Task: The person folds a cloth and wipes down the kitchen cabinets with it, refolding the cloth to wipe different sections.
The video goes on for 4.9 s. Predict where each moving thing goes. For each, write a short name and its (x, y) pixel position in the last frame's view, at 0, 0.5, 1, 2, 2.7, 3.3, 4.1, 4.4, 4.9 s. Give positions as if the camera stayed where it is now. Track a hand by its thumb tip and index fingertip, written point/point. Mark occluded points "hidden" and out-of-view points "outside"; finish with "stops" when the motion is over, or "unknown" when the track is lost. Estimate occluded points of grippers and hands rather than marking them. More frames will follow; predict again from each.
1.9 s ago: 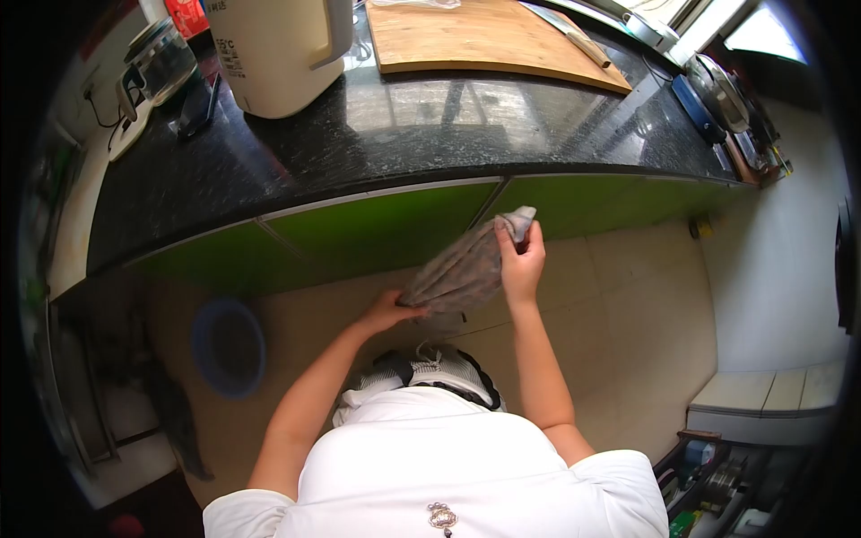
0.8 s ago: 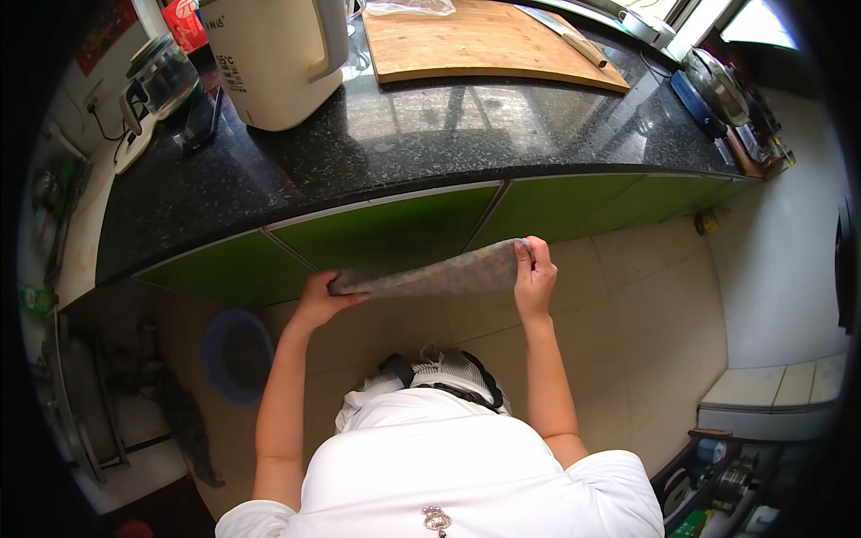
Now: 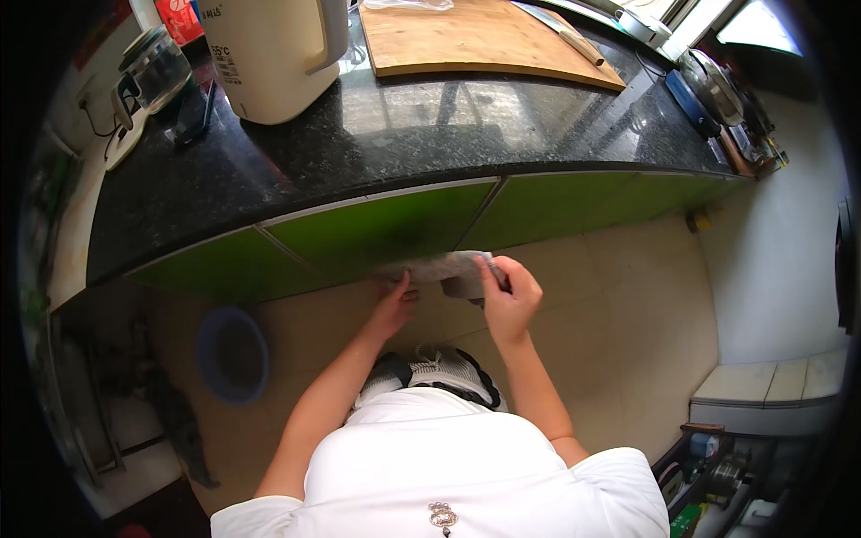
gray patterned cloth: (448, 269) (450, 291) (427, 275) (372, 286) (365, 289) (446, 290) (390, 278) (394, 289) (395, 279)
left hand: (403, 280)/(396, 277) (393, 273)/(404, 274) (368, 300)/(357, 260) (306, 286)/(306, 289) (368, 292)/(372, 292) (448, 309)/(449, 299) (337, 301)/(335, 294) (369, 299)/(359, 288) (333, 300)/(330, 297)
right hand: (481, 260)/(495, 265) (507, 239)/(515, 249) (510, 252)/(522, 238) (438, 269)/(443, 268) (363, 335)/(353, 310) (473, 283)/(437, 289) (440, 260)/(420, 256) (438, 268)/(419, 262) (418, 284)/(427, 267)

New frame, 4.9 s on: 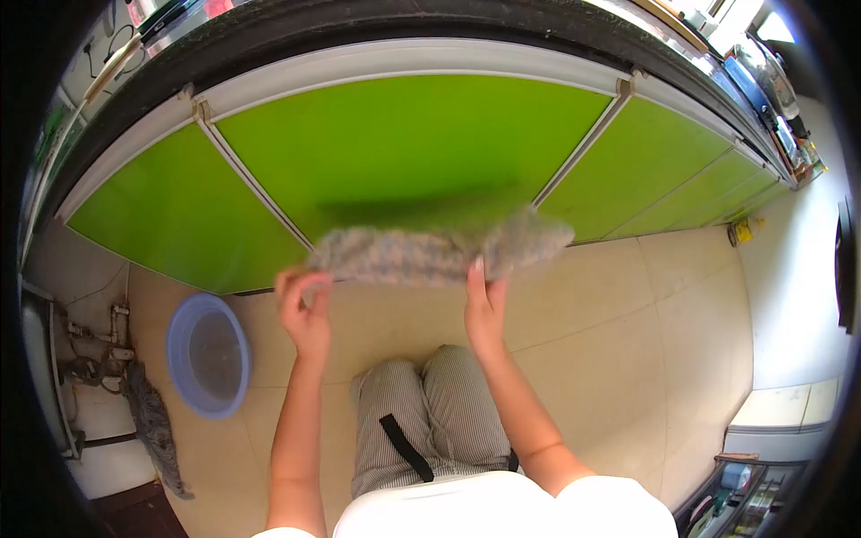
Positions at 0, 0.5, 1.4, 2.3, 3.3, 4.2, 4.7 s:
gray patterned cloth: (433, 256) (411, 157) (410, 106) (422, 194) (423, 242) (374, 241) (326, 112)
left hand: (326, 285)/(320, 278) (353, 160)/(284, 146) (319, 108)/(252, 105) (343, 188)/(292, 194) (370, 236)/(331, 238) (334, 228)/(291, 223) (209, 78)/(132, 111)
right hand: (473, 263)/(486, 240) (425, 145)/(450, 123) (454, 79)/(517, 73) (450, 186)/(468, 174) (433, 246)/(431, 261) (376, 247)/(380, 244) (407, 88)/(445, 61)

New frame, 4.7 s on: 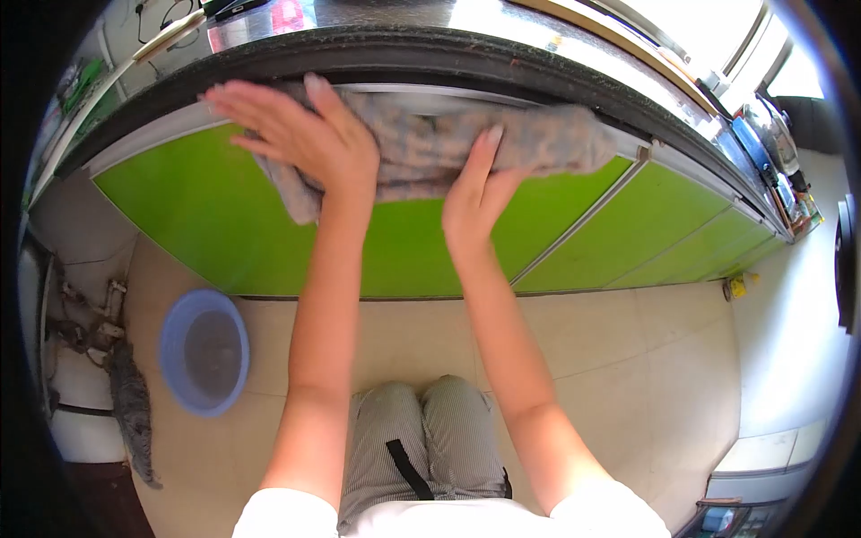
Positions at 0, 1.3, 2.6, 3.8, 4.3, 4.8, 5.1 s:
gray patterned cloth: (420, 141) (413, 287) (445, 294) (443, 299) (499, 282) (525, 310) (531, 354)
left hand: (321, 78)/(231, 80) (374, 274)/(343, 268) (403, 286)/(419, 274) (401, 302)/(419, 294) (455, 284)/(468, 275) (495, 337)/(479, 300) (495, 382)/(489, 361)
right hand: (484, 135)/(512, 117) (421, 296)/(422, 304) (475, 282)/(457, 278) (473, 293)/(458, 282) (542, 280)/(521, 265) (574, 311)/(544, 287) (595, 335)/(554, 313)

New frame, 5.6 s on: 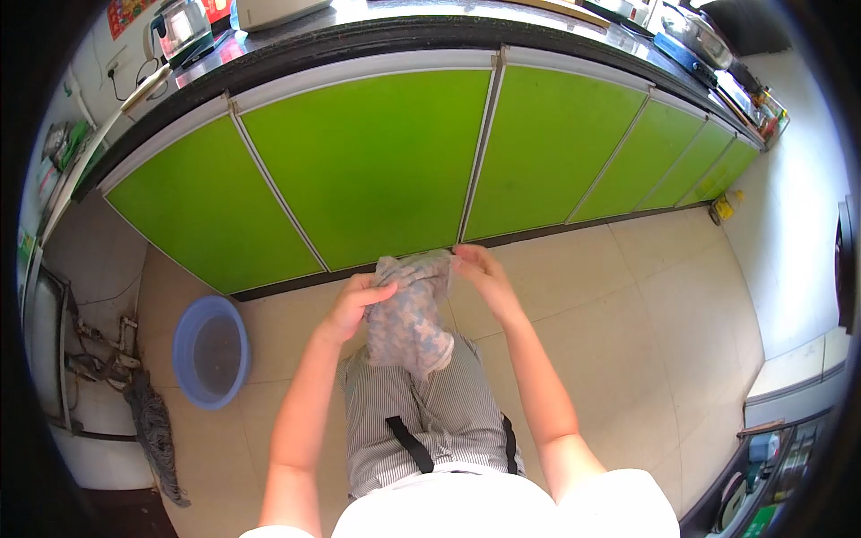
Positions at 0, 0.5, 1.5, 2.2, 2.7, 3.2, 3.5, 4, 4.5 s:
gray patterned cloth: (409, 312) (395, 303) (421, 305) (376, 117) (390, 115) (381, 126) (421, 116) (467, 127) (459, 210)
left hand: (393, 286)/(404, 288) (388, 286)/(396, 287) (400, 315)/(397, 283) (344, 110)/(329, 91) (394, 130)/(376, 92) (374, 137)/(372, 100) (419, 121)/(415, 85) (461, 136)/(466, 107) (447, 214)/(462, 200)
right hand: (458, 261)/(458, 247) (402, 331)/(421, 269) (433, 302)/(435, 279) (411, 96)/(429, 84) (422, 95)/(438, 69) (382, 126)/(385, 95) (430, 112)/(429, 82) (470, 129)/(477, 104) (462, 219)/(467, 205)

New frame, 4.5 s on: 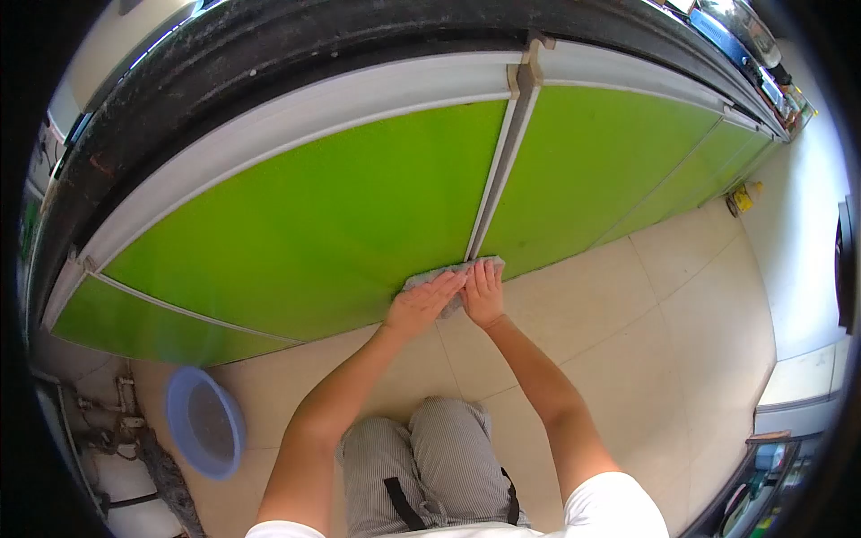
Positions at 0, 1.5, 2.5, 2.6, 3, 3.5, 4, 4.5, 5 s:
gray patterned cloth: (455, 282) (503, 214) (463, 296) (452, 304) (394, 321) (342, 367) (349, 480) (352, 530) (362, 526)
left hand: (438, 296)/(458, 277) (356, 418)/(344, 392) (320, 432)/(318, 417) (322, 427)/(320, 412) (315, 419)/(313, 404) (295, 450)/(280, 431) (336, 518)/(269, 442) (357, 530)/(357, 487) (328, 537)/(358, 507)
right hand: (460, 285)/(465, 269) (473, 212)/(535, 196) (469, 293)/(473, 290) (464, 291)/(460, 285) (399, 310)/(389, 304) (359, 360)/(345, 356) (338, 470)/(346, 457) outside/(304, 516) (338, 501)/(340, 447)

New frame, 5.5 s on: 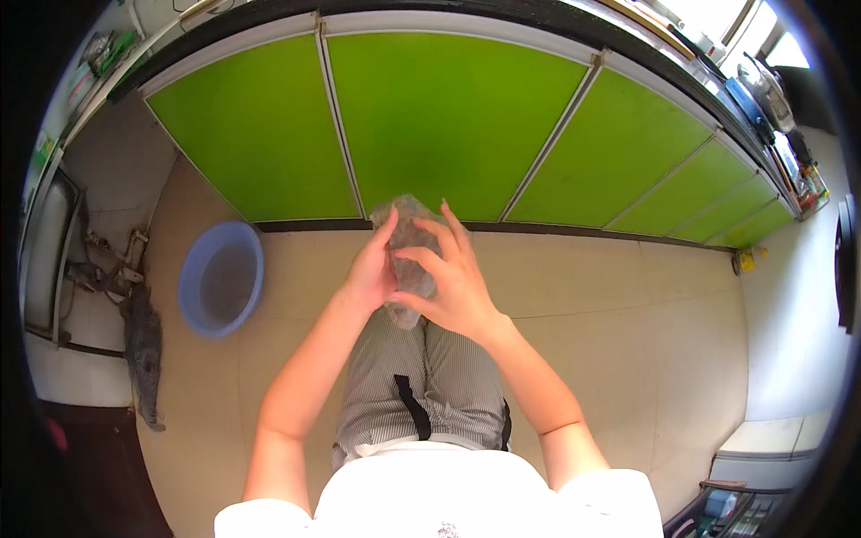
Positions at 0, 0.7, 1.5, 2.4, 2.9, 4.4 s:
gray patterned cloth: (409, 256) (423, 250) (402, 242) (377, 241) (384, 246) (447, 234)
left hand: (392, 208)/(422, 214) (379, 206)/(414, 205) (368, 201)/(401, 195) (335, 205)/(365, 200) (351, 213)/(371, 207) (403, 221)/(401, 216)
right hand: (402, 297)/(406, 255) (407, 283)/(411, 276) (365, 316)/(384, 303) (565, 211)/(556, 227) (565, 247)/(550, 245) (494, 220)/(497, 216)

